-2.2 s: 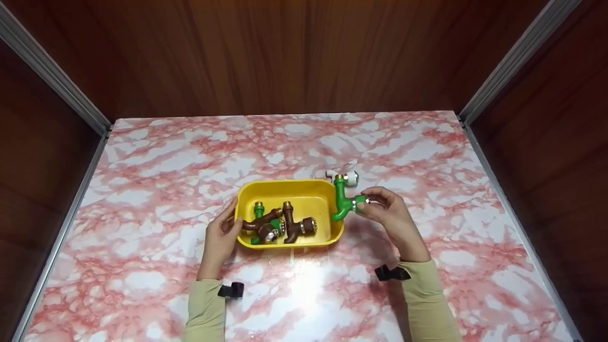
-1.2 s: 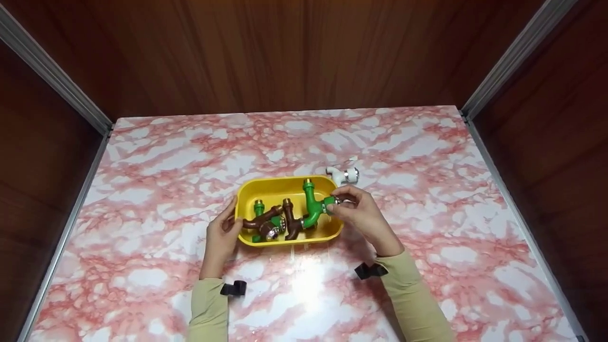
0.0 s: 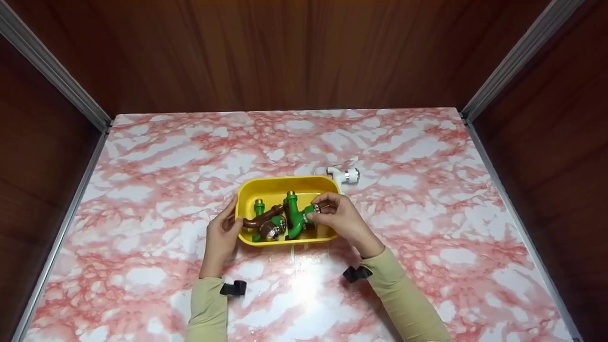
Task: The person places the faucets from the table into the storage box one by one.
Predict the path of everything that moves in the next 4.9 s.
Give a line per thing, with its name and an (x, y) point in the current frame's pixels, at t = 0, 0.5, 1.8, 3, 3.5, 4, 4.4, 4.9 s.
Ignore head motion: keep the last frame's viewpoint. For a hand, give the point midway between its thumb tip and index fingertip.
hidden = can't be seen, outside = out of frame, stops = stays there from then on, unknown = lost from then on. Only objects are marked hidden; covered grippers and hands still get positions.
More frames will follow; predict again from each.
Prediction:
right hand: (315, 208) (314, 211) (313, 215) (321, 211) (327, 204) (337, 199) (344, 198) (353, 195)

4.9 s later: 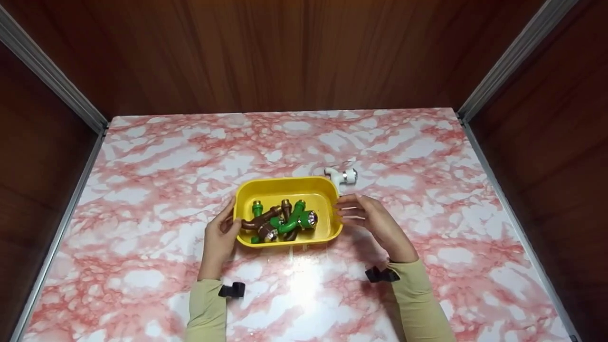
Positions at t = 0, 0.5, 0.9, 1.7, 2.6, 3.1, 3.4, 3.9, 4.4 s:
right hand: (351, 195) (359, 193) (364, 192) (367, 193) (373, 187) (373, 184) (374, 183) (374, 178) (373, 174)

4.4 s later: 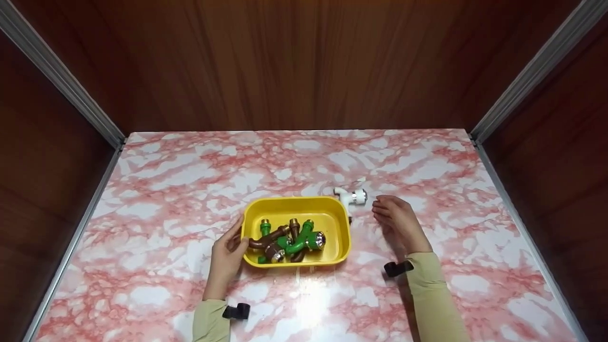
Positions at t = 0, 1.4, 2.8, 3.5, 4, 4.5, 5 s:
right hand: (383, 195) (376, 188) (367, 189) stops

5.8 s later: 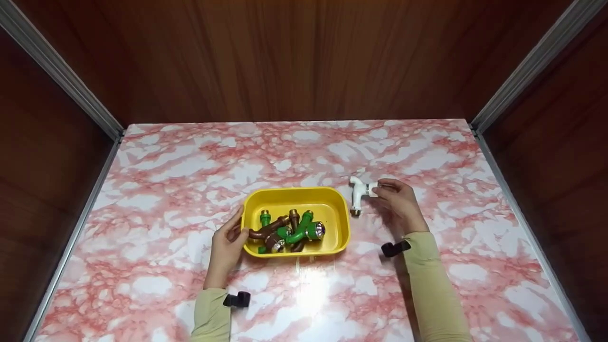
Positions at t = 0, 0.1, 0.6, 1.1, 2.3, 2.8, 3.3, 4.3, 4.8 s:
white plastic faucet: (360, 190) (361, 190) (365, 190) (368, 190) (363, 188) (357, 187) (344, 188) (318, 196) (308, 200)
right hand: (379, 183) (380, 184) (386, 184) (388, 184) (385, 181) (378, 180) (366, 180) (340, 188) (329, 192)

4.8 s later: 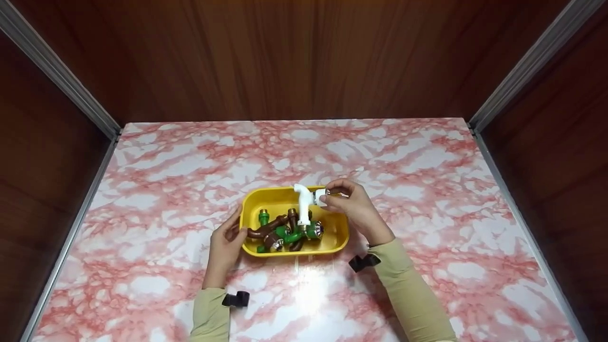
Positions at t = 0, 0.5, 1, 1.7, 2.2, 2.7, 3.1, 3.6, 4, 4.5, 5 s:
white plastic faucet: (307, 199) (301, 201) (298, 203) (296, 206) stops
right hand: (328, 191) (322, 195) (317, 198) (315, 200) (315, 201) (315, 202) (315, 201) (320, 198) (328, 196) (335, 196) (351, 195)

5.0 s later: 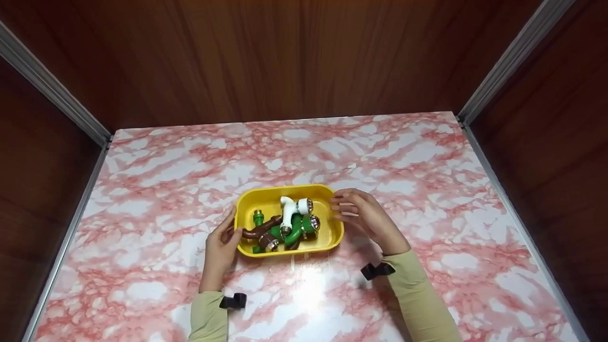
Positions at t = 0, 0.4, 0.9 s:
right hand: (343, 192) (358, 197) (369, 201)

